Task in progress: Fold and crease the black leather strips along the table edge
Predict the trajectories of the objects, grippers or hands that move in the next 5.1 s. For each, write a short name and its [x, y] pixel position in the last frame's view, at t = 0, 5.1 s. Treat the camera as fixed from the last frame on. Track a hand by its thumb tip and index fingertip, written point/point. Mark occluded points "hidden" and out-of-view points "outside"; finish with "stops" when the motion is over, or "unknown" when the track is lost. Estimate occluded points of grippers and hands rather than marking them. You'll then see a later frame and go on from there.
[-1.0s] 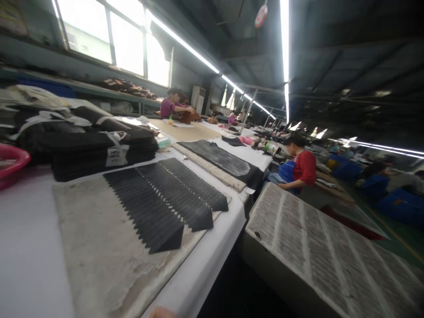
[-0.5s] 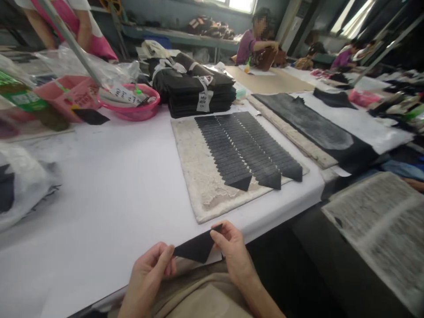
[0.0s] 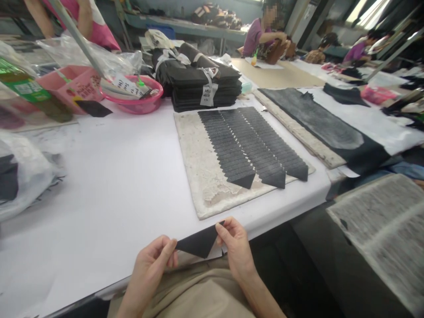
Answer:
black triangular leather piece: [200, 243] [152, 244]
left hand: [175, 240]/[170, 262] [130, 233]/[136, 228]

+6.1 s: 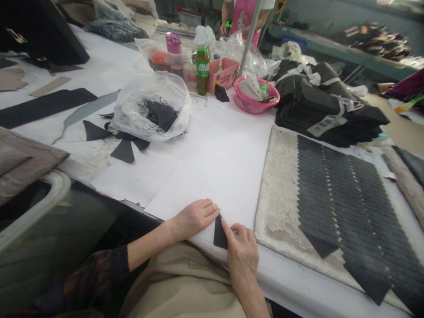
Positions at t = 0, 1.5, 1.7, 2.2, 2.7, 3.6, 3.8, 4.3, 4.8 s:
black triangular leather piece: [220, 233] [221, 233] [220, 233] [221, 232] [224, 232] [219, 234] [221, 236] [220, 242] [218, 240]
left hand: [214, 216]/[220, 212] [214, 223]/[222, 217] [215, 223]/[222, 217] [215, 223]/[224, 216] [216, 221]/[223, 214] [211, 220]/[221, 218] [216, 221]/[221, 212] [216, 229]/[222, 217] [213, 233]/[219, 221]
right hand: [231, 234]/[224, 220] [230, 235]/[223, 218] [230, 235]/[224, 218] [232, 238]/[227, 222] [240, 252]/[232, 234] [224, 229]/[229, 228] [226, 229]/[229, 232] [225, 232]/[229, 233] [221, 236]/[225, 232]

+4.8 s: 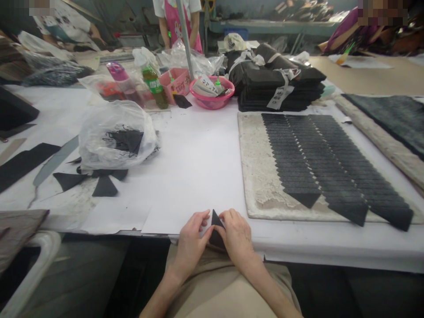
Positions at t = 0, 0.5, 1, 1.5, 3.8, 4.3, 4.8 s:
black triangular leather piece: [216, 230] [213, 233] [213, 241] [218, 244] hidden hidden hidden
left hand: [210, 226]/[211, 213] [209, 226]/[209, 221] [208, 220]/[205, 231] [216, 222]/[210, 229] unknown
right hand: [219, 226]/[221, 220] [214, 228]/[215, 229] [217, 233]/[221, 244] [220, 235]/[226, 247] [307, 190]/[304, 188] [298, 182]/[300, 174] [305, 196]/[303, 190]

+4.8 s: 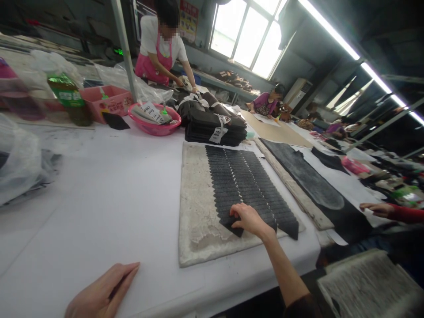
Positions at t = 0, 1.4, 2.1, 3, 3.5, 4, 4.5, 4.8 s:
black triangular leather piece: [233, 225] [125, 308] [119, 314] [117, 316] [117, 316] [109, 308] [116, 306] [118, 306]
right hand: [234, 224]/[233, 219] [148, 288]/[136, 284] [141, 288]/[137, 293] [142, 291]/[132, 288] [141, 290]/[132, 287] [131, 283]/[126, 282] [146, 291]/[138, 287] [145, 291]/[138, 286]

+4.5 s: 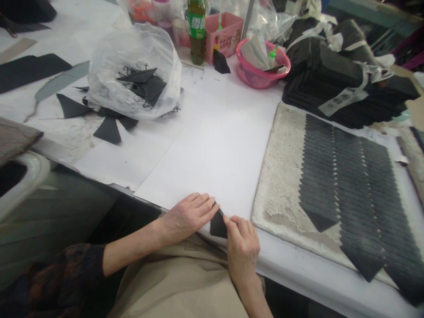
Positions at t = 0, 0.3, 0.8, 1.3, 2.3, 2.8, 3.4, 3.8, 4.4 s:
left hand: [209, 214]/[219, 208] [210, 216]/[220, 209] [211, 223]/[224, 215] [216, 228]/[228, 219] [227, 234]/[234, 231] [228, 238]/[239, 234] [228, 241]/[242, 238] stops
right hand: [228, 225]/[223, 218] [228, 225]/[222, 217] [238, 236]/[231, 228] [243, 243]/[236, 233] [247, 248]/[240, 241] [246, 247]/[242, 244] [247, 247]/[245, 245] [247, 249]/[242, 243] [252, 253]/[242, 242]

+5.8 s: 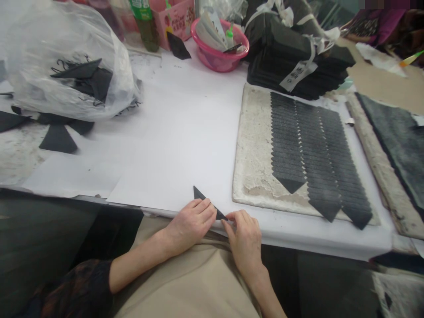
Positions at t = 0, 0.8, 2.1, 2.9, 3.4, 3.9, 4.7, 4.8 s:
black triangular leather piece: [207, 207] [220, 227] [219, 229] [226, 203] [217, 194] [215, 191] stops
left hand: [213, 218]/[217, 213] [226, 215]/[224, 218] [224, 214]/[224, 212] [221, 213]/[228, 207] [212, 209]/[217, 204] [218, 207]/[227, 201] [219, 208]/[230, 204] [219, 209]/[229, 205]
right hand: [225, 220]/[228, 221] [232, 218]/[230, 218] [230, 217]/[229, 221] [237, 210]/[238, 212] [236, 216]/[239, 212] [234, 214]/[229, 210] stops

